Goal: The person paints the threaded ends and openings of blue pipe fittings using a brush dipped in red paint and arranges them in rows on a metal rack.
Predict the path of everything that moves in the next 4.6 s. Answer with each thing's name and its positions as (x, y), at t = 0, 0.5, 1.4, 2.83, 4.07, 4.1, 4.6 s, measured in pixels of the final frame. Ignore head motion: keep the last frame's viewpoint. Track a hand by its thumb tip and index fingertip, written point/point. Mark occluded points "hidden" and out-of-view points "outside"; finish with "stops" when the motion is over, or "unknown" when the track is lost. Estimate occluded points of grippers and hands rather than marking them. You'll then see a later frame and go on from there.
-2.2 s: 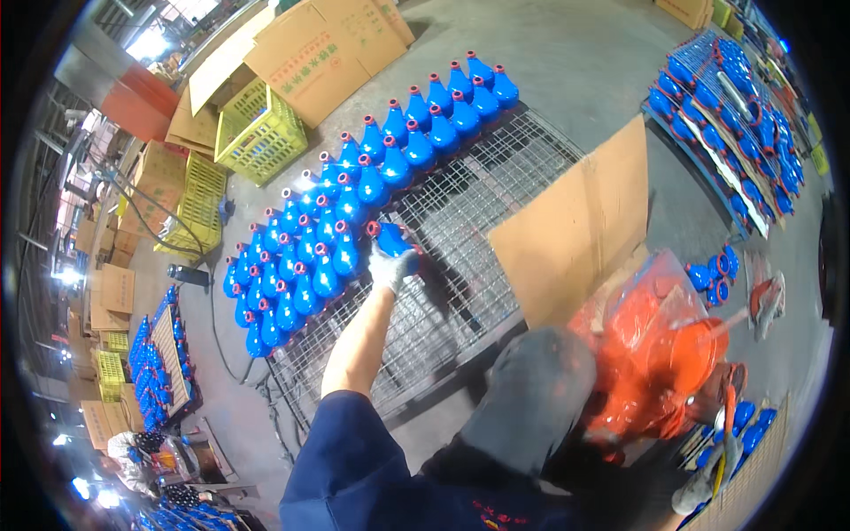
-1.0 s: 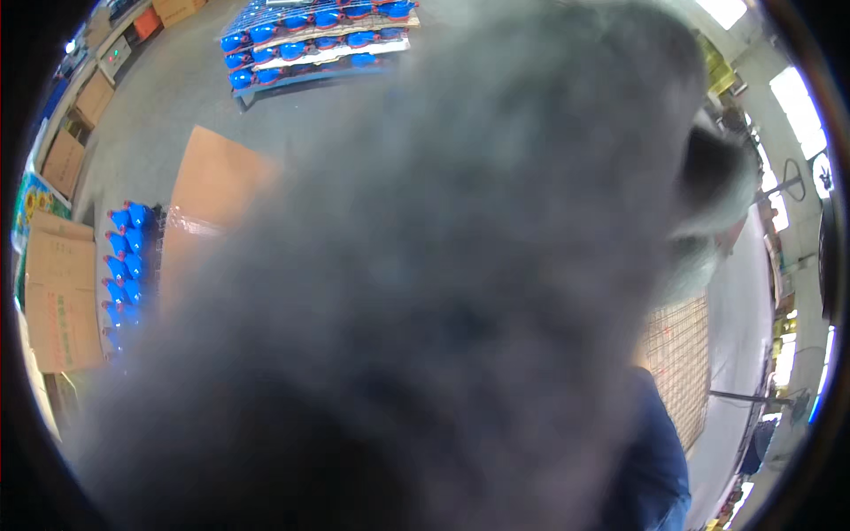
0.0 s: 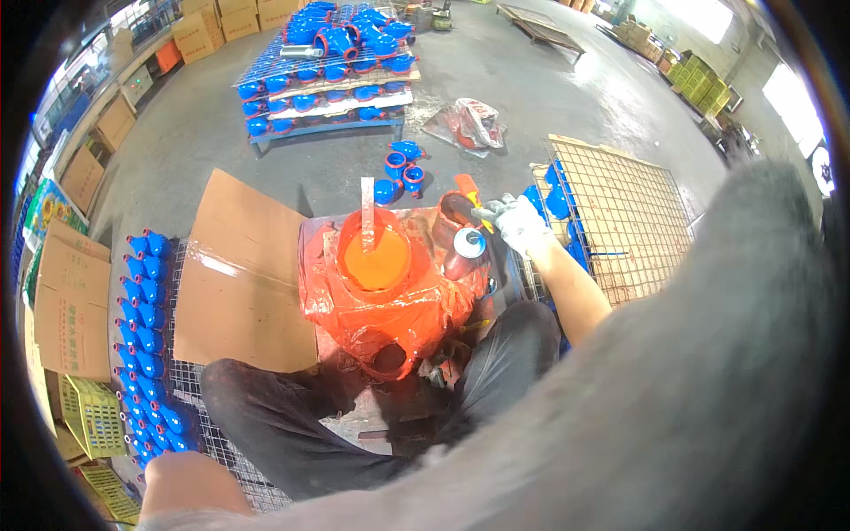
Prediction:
wire mesh sheet: (624, 219) (624, 219) (699, 347) (763, 347) (711, 368) (712, 369) (795, 372)
left hand: (313, 457)/(312, 260) (337, 430)/(342, 238) (401, 354)/(410, 331) (530, 267)/(538, 255) (692, 305)/(672, 268) (690, 305)/(669, 268) (692, 265)/(687, 225)
right hand: (501, 221)/(478, 212) (497, 229)/(477, 221) (641, 383)/(639, 374) (667, 391)/(645, 378) (690, 496)/(697, 477) (691, 496)/(699, 477) (710, 500)/(733, 470)

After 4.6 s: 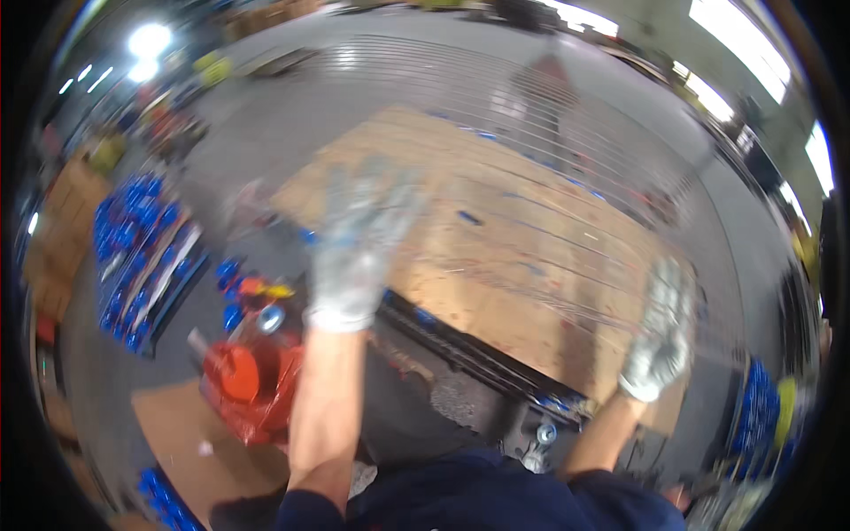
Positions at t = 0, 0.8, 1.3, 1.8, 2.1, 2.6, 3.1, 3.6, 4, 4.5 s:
wire mesh sheet: (525, 199) (222, 311) outside hidden hidden outside outside outside outside outside
paint-stained cardboard sheet: (498, 252) (498, 252) (498, 252) (498, 252) (498, 252) (498, 252) (498, 252) (498, 252) (512, 230) (465, 186)
left hand: (357, 210)/(351, 172) (167, 387)/(124, 338) unknown
right hand: (676, 332)/(683, 276) (529, 232)/(506, 193) (196, 368)/(146, 331) unknown

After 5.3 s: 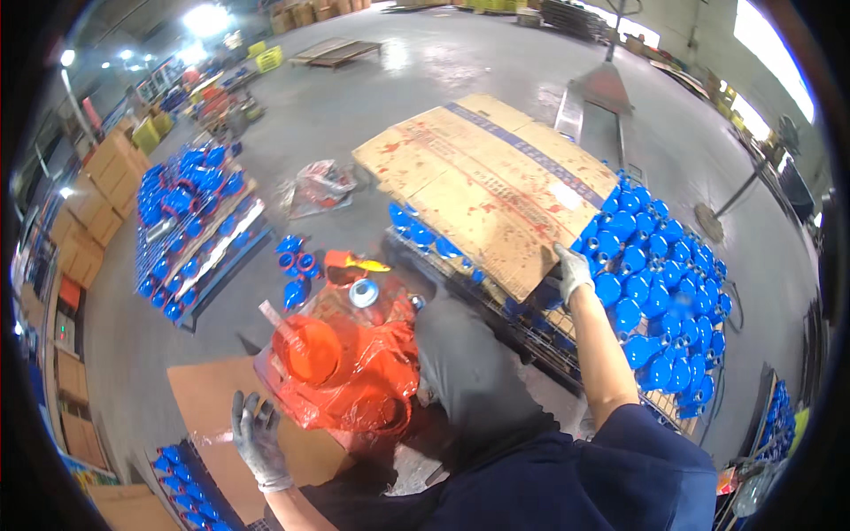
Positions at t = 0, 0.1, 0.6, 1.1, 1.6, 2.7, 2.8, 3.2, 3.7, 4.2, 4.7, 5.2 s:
yellow-handled paintbrush: (357, 262) (357, 262) (357, 262) (357, 262) (357, 262) (357, 262) (357, 262) (357, 262) (353, 262) (362, 218) (343, 363) (357, 351)
paint-stained cardboard sheet: (485, 186) (505, 174) (502, 102) (433, 32) (401, 125) stops
blue pipe fitting: hidden hidden hidden hidden (561, 258) (546, 313) (533, 347) (375, 486) (261, 433) (261, 436) (254, 458) (297, 452)
left hand: (245, 412)/(238, 392) (247, 408)/(240, 391) (249, 405)/(241, 394) (244, 414)/(234, 406) (237, 394)/(228, 382) (418, 416)/(407, 391) (452, 408)/(448, 377) (352, 503)/(407, 432) (240, 462)/(259, 413) (235, 456)/(257, 409) (238, 474)/(247, 426) (324, 442)/(293, 429)
right hand: (557, 242)/(558, 248) (560, 235)/(558, 242) (552, 125)/(541, 118) (483, 21)/(478, 27) (513, 271)/(507, 252) (561, 310)/(559, 300) (554, 334)/(555, 321) (391, 295)/(373, 278) (384, 261)/(365, 268) (376, 204)/(366, 210) (354, 357)/(342, 359) (369, 350)/(360, 337)

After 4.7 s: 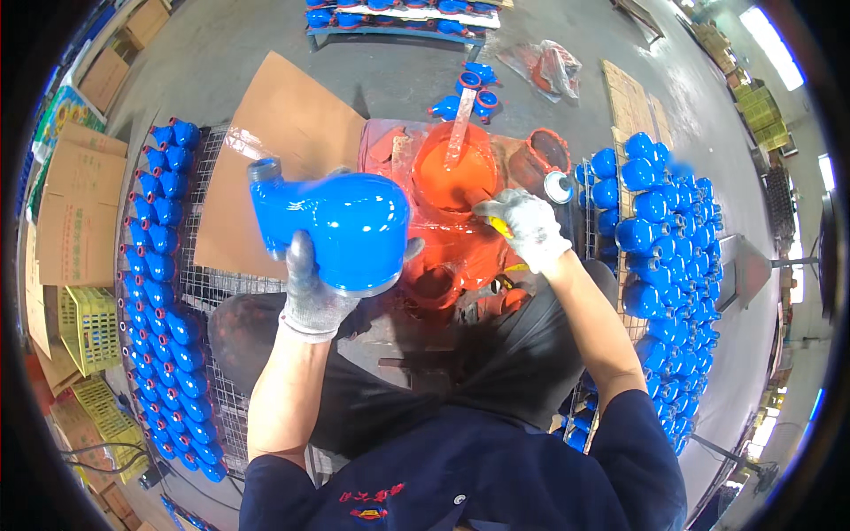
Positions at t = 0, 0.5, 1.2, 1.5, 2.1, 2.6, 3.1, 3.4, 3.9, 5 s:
yellow-handled paintbrush: (495, 219) (558, 238) (625, 335) (590, 388) (558, 308) (504, 221) (554, 243) (666, 285) (621, 309) (576, 311)
blue pipe fitting: (339, 228) (384, 262) (471, 354) (477, 368) (463, 427) (371, 270) (390, 277) (479, 363) (487, 382) (414, 318)
left hand: (284, 229)/(345, 176) (414, 275)/(390, 229) (458, 357)/(473, 306) (480, 374)/(471, 328) (386, 348)/(494, 407) (289, 248)/(392, 233) (418, 291)/(370, 233) (442, 346)/(476, 345) (452, 367)/(488, 365) (359, 290)/(431, 287)
right hand: (498, 222)/(485, 210) (548, 242)/(553, 224) (579, 345)/(578, 335) (539, 379)/(560, 358) (553, 326)/(552, 316) (498, 225)/(492, 214) (538, 249)/(540, 234) (607, 293)/(618, 264) (569, 331)/(574, 307) (573, 329)/(580, 311)

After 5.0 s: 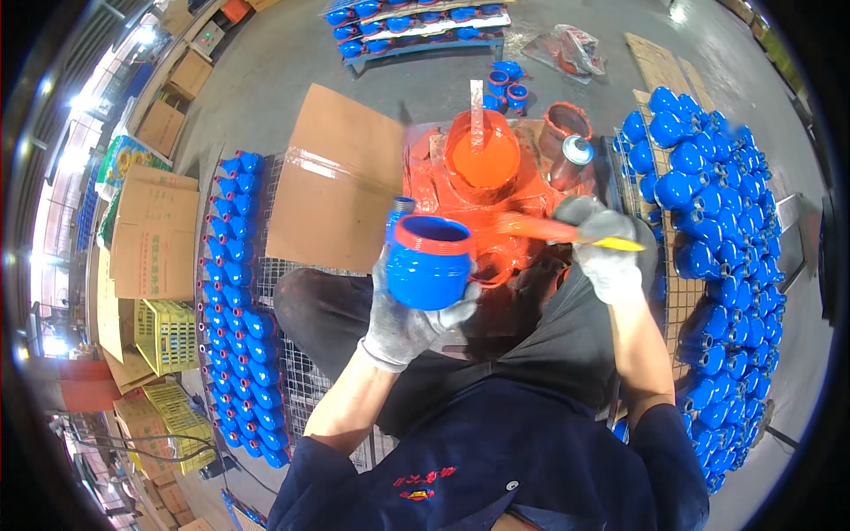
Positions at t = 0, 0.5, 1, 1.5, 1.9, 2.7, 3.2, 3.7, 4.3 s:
yellow-handled paintbrush: (568, 234) (541, 190) (534, 289) (556, 228) (626, 198) (552, 253) (677, 319) (675, 313) (675, 313)
blue pipe fitting: (428, 259) (462, 313) (453, 292) (416, 323) (411, 293) (413, 295) (395, 213) (388, 204) (390, 201)
left hand: (387, 245)/(451, 241) (482, 324)/(464, 273) (474, 313)/(461, 287) (413, 294)/(471, 323) (396, 269)/(464, 277) (404, 273)/(459, 293) (369, 205)/(417, 192) (372, 188)/(420, 188) (377, 189)/(419, 182)
right hand: (580, 261)/(581, 239) (526, 207)/(525, 194) (506, 289)/(493, 274) (560, 262)/(559, 246) (614, 224)/(621, 206) (566, 280)/(546, 267) (670, 327)/(681, 304) (661, 370)/(671, 352) (539, 432)/(542, 426)

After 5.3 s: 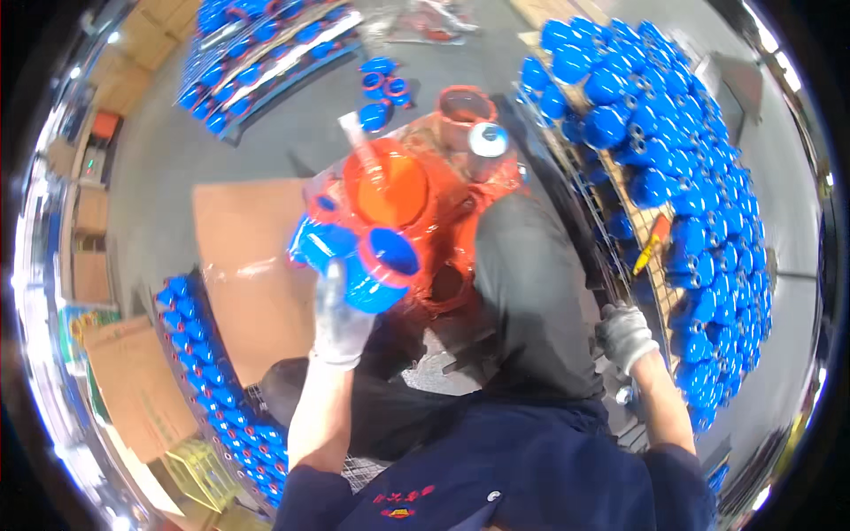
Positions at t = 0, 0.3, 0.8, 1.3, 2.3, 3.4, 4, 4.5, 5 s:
blue pipe fitting: (356, 259) (344, 287) (341, 285) (333, 278) (389, 270) (302, 291) (239, 430) (260, 399) hidden
beige wiping rag: (576, 322) (577, 294) (557, 259) (521, 155) (426, 343) (627, 319) hidden hidden hidden
left hand: (338, 262)/(349, 234) (364, 291)/(337, 266) (337, 297)/(322, 264) (336, 290)/(323, 264) (419, 285)/(357, 258) (258, 304)/(295, 258) (247, 450)/(237, 415) (273, 389)/(255, 412) (269, 391)/(249, 403)
right hand: (600, 341)/(607, 336) (578, 278)/(579, 278) (562, 268)/(558, 243) (468, 108)/(474, 103) (448, 340)/(421, 315) (620, 336)/(618, 328) (546, 248)/(543, 235) (527, 217)/(528, 206) (604, 311)/(606, 303)

